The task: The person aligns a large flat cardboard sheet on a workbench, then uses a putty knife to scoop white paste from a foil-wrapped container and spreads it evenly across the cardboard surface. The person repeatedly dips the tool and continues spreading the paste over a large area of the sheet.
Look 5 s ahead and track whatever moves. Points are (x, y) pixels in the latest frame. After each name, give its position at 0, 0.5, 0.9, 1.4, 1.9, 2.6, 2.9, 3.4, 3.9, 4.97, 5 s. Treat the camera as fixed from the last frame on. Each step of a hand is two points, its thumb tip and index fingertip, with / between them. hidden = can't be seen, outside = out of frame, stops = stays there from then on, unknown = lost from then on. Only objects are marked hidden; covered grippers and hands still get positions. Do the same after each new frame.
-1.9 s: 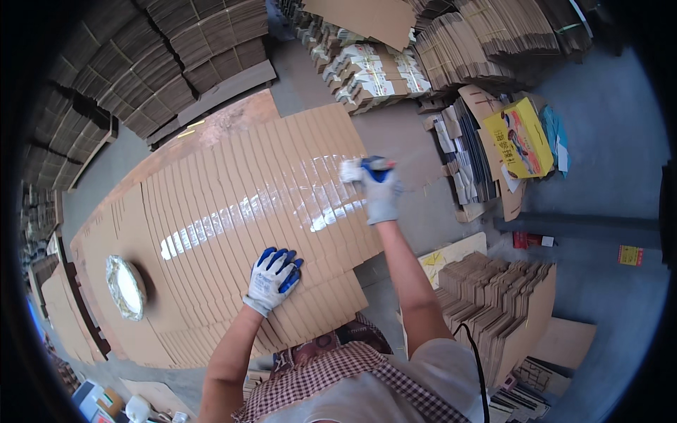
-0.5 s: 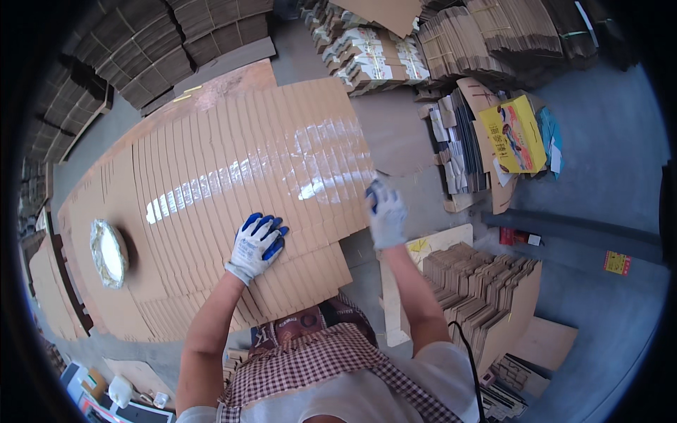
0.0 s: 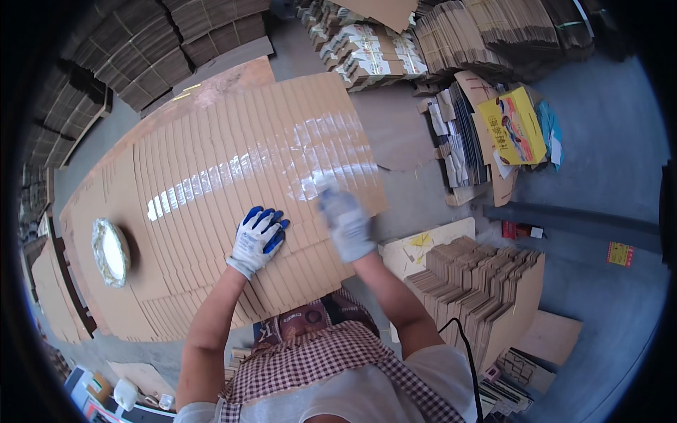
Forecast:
glue brush with red-tipped handle: (324, 190) (329, 197) (286, 236) (205, 236) (169, 204) (139, 194) (140, 214) (155, 256) (183, 241) (169, 183) (180, 176)
left hand: (278, 239)/(282, 224) (279, 238)/(284, 224) (243, 246)/(240, 229) (174, 264)/(165, 250) (168, 255)/(160, 240) (172, 255)/(165, 239) (167, 255)/(161, 241) (161, 259)/(151, 246) stops
right hand: (332, 212)/(326, 195) (343, 212)/(339, 197) (304, 252)/(291, 239) (212, 245)/(210, 224) (169, 220)/(163, 202) (137, 201)/(138, 184) (139, 223)/(141, 205) (157, 263)/(152, 244) (182, 252)/(176, 233) (168, 191)/(175, 171) (180, 183)/(189, 165)

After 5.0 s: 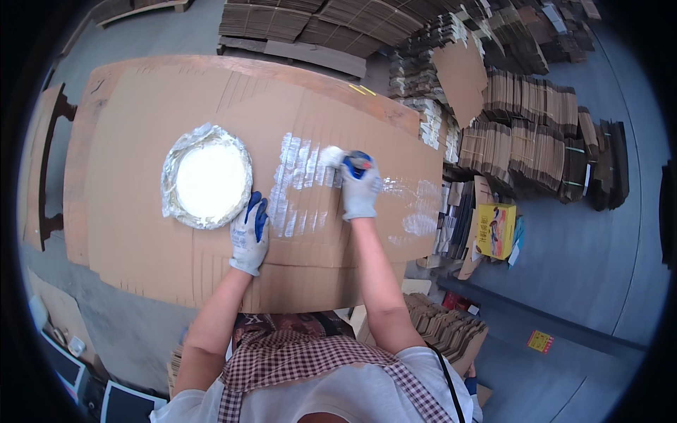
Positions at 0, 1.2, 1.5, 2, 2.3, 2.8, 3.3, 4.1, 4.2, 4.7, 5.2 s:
glue brush with red-tipped handle: (345, 160) (343, 181) (398, 203) (225, 175) (249, 169) (254, 171) (321, 197) (405, 227) (365, 233) (376, 235) (398, 240)
left hand: (267, 217)/(267, 201) (260, 215)/(260, 199) (263, 215)/(263, 200) (273, 213)/(270, 198) (275, 212)/(272, 196) (269, 216)/(264, 194) (263, 213)/(263, 196) (251, 213)/(254, 196) (250, 213)/(254, 197) (246, 210)/(248, 193) (350, 281)/(360, 262)
right hand: (344, 166)/(360, 158) (349, 188)/(364, 176) (387, 202)/(396, 194) (221, 187)/(229, 164) (251, 157)/(252, 154) (267, 164)/(252, 169) (347, 192)/(340, 190) (390, 235)/(400, 222) (367, 247)/(376, 230) (375, 251)/(379, 237) (389, 254)/(398, 240)

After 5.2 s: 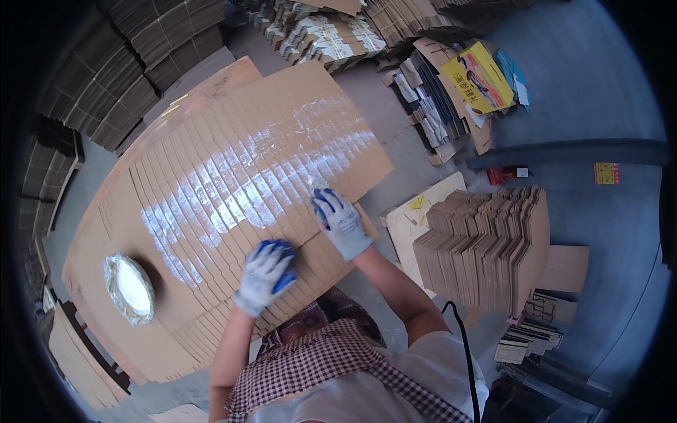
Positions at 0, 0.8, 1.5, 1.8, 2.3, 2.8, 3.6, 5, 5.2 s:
glue brush with red-tipped handle: (319, 192) (284, 170) (324, 117) (273, 142) (273, 146) (343, 100) (364, 116) (269, 202) (228, 224)
left hand: (288, 278)/(282, 253) (320, 251)/(319, 230) (322, 251)/(321, 230) (322, 251)/(322, 231) (323, 251)/(324, 231) (321, 251)/(323, 231) (320, 251)/(321, 230) (252, 296)/(248, 284) (254, 293)/(249, 281)
right hand: (322, 214)/(317, 194) (296, 190)/(287, 173) (316, 135)/(317, 117) (275, 166)/(265, 149) (285, 152)/(277, 141) (343, 111)/(345, 99) (359, 122)/(365, 110) (263, 220)/(253, 204) (243, 242)/(230, 226)

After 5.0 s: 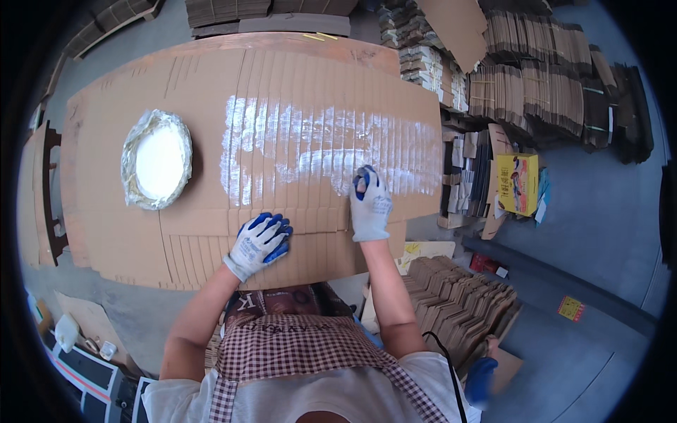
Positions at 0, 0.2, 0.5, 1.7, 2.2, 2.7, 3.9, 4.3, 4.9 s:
glue brush with red-tipped handle: (363, 178) (311, 171) (280, 177) (287, 181) (308, 201) (324, 200) (296, 199) (249, 203) (239, 205)
left hand: (284, 246)/(288, 233) (286, 245)/(291, 231) (287, 246)/(290, 233) (289, 249)/(292, 236) (289, 245)/(290, 232) (287, 245)/(290, 231) (229, 230)/(223, 208) (210, 215)/(207, 199) (211, 214)/(208, 198)
right hand: (344, 188)/(348, 170) (313, 194)/(314, 173) (283, 193)/(287, 170) (283, 201)/(289, 176) (307, 220)/(309, 198) (322, 230)/(320, 211) (293, 209)/(301, 189) (244, 216)/(250, 190) (233, 212)/(237, 193)

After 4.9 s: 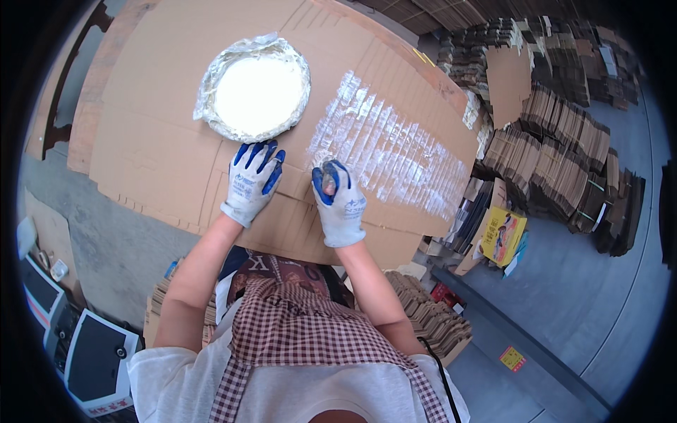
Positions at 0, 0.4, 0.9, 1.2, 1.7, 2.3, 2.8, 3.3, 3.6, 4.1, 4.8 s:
glue brush with red-tipped handle: (326, 173) (343, 176) (323, 189) (354, 195) (361, 180) (355, 158) (320, 169) (348, 128) (362, 116) (366, 97) (379, 83)
left hand: (277, 169)/(282, 153) (280, 170)/(285, 153) (289, 169)/(295, 153) (288, 169)/(295, 154) (288, 170)/(295, 153) (290, 171)/(296, 155) stops
right hand: (314, 177)/(329, 162) (332, 191)/(343, 172) (324, 226)/(320, 202) (347, 225)/(349, 205) (351, 211)/(354, 192) (345, 162)/(364, 150) (310, 178)/(325, 160) (338, 129)/(354, 117) (347, 119)/(361, 104) (356, 101)/(368, 90) (365, 84)/(381, 76)

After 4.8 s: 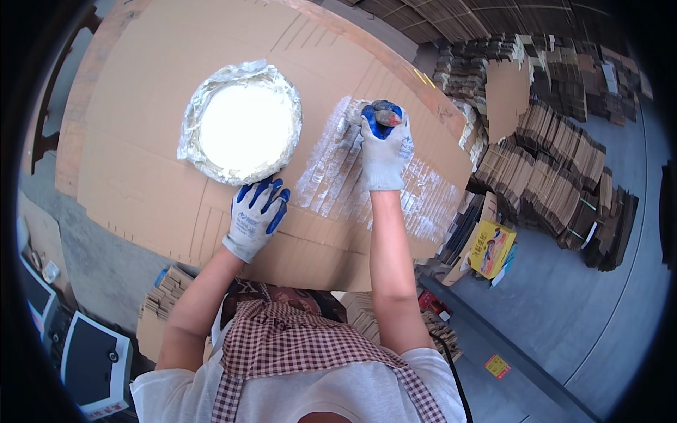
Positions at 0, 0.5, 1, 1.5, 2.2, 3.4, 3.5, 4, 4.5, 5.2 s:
glue brush with red-tipped handle: (377, 115) (373, 124) (369, 148) (332, 190) (382, 174) (392, 122) (383, 120) (386, 151) (338, 160) (357, 151)
left hand: (281, 208)/(286, 192) (279, 207)/(286, 191) (281, 206)/(287, 191) (281, 206)/(287, 190) (286, 209)/(291, 190) (294, 199)/(297, 176) stops
right hand: (361, 116)/(379, 107) (357, 126)/(377, 117) (361, 149)/(377, 138) (321, 197)/(332, 179) (374, 183)/(389, 169) (381, 118)/(396, 123) (378, 118)/(391, 122) (368, 153)/(389, 140) (322, 196)/(325, 165) (337, 182)/(346, 155)

